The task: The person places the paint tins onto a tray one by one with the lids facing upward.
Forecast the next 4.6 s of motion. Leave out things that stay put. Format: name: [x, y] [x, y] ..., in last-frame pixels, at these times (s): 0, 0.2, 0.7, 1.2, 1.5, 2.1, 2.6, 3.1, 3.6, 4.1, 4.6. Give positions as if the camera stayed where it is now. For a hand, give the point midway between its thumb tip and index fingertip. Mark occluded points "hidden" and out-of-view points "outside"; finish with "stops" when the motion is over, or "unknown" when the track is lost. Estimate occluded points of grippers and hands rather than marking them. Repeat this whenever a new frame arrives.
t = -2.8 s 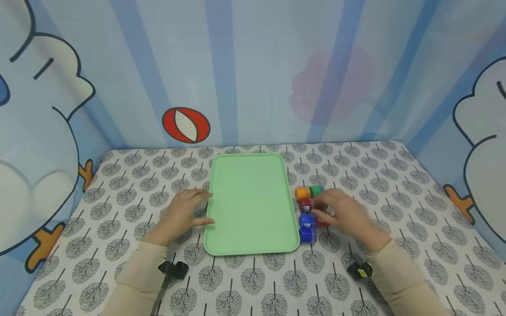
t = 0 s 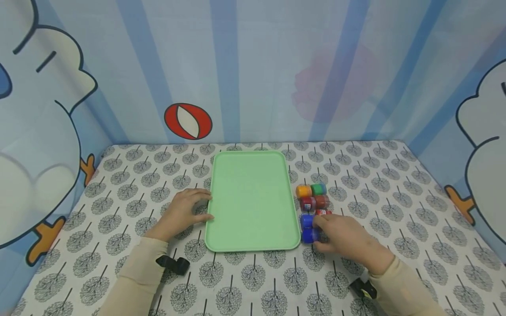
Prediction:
blue paint tin: [310, 235] [311, 236] [309, 236] [305, 229] [299, 228] [286, 229] [275, 230] [269, 232] stops
right hand: [310, 232] [310, 233] [309, 231] [300, 223] [295, 223] [283, 224] [272, 224] [266, 227] [264, 226] [264, 225] [274, 218]

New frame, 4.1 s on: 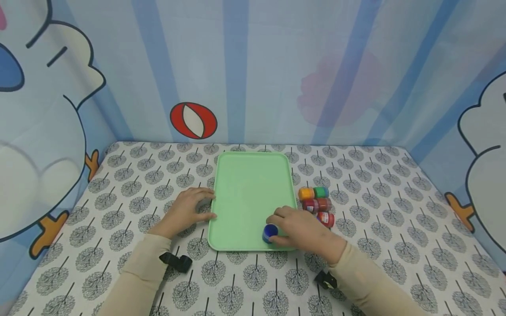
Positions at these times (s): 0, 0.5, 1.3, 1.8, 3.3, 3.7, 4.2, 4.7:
right hand: [267, 226] [277, 219] [295, 215] [307, 212] [322, 216] [323, 216] [325, 214] [326, 210]

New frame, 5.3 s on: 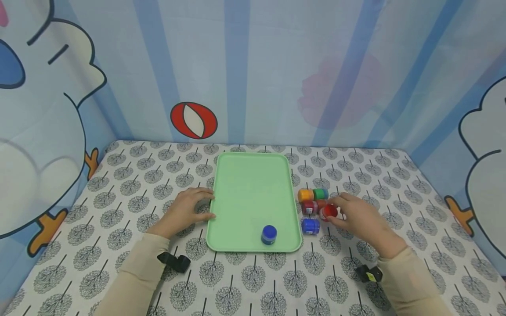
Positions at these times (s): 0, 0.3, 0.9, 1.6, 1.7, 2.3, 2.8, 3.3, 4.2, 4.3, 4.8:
red paint tin: [328, 212] [324, 210] [317, 208] [301, 208] [300, 209] [292, 212] [284, 213] [275, 215] [269, 218] stops
right hand: [320, 208] [316, 208] [310, 205] [294, 206] [293, 206] [287, 207] [280, 208] [273, 210] [266, 213] stops

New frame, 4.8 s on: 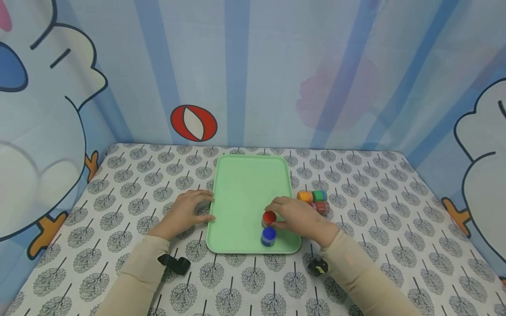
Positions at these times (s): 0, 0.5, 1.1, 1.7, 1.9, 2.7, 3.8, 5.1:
right hand: [267, 214] [272, 212] [279, 211] [289, 212] [292, 212] [304, 218] [308, 223] [306, 217]

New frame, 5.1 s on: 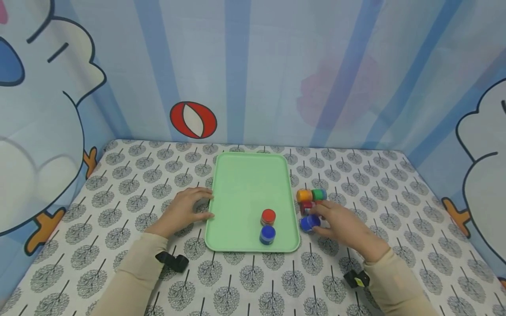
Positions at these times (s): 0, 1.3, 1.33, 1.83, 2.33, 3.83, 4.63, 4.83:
blue paint tin: [310, 223] [298, 223] [298, 224] [291, 229] [288, 232] stops
right hand: [305, 216] [294, 218] [294, 218] [286, 224] [284, 227] [285, 219] [296, 209] [300, 208]

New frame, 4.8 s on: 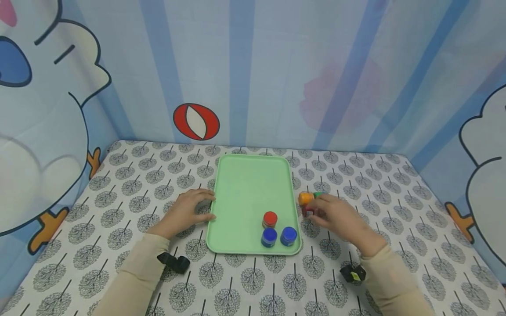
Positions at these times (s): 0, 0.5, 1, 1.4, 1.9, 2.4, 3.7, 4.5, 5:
brown paint tin: hidden hidden [323, 209] [323, 209] [323, 209] [324, 210] [329, 205] [302, 212] [293, 216]
right hand: [302, 210] [311, 208] [320, 203] [322, 205] [321, 207] [322, 208] [320, 203] [297, 209] [290, 212]

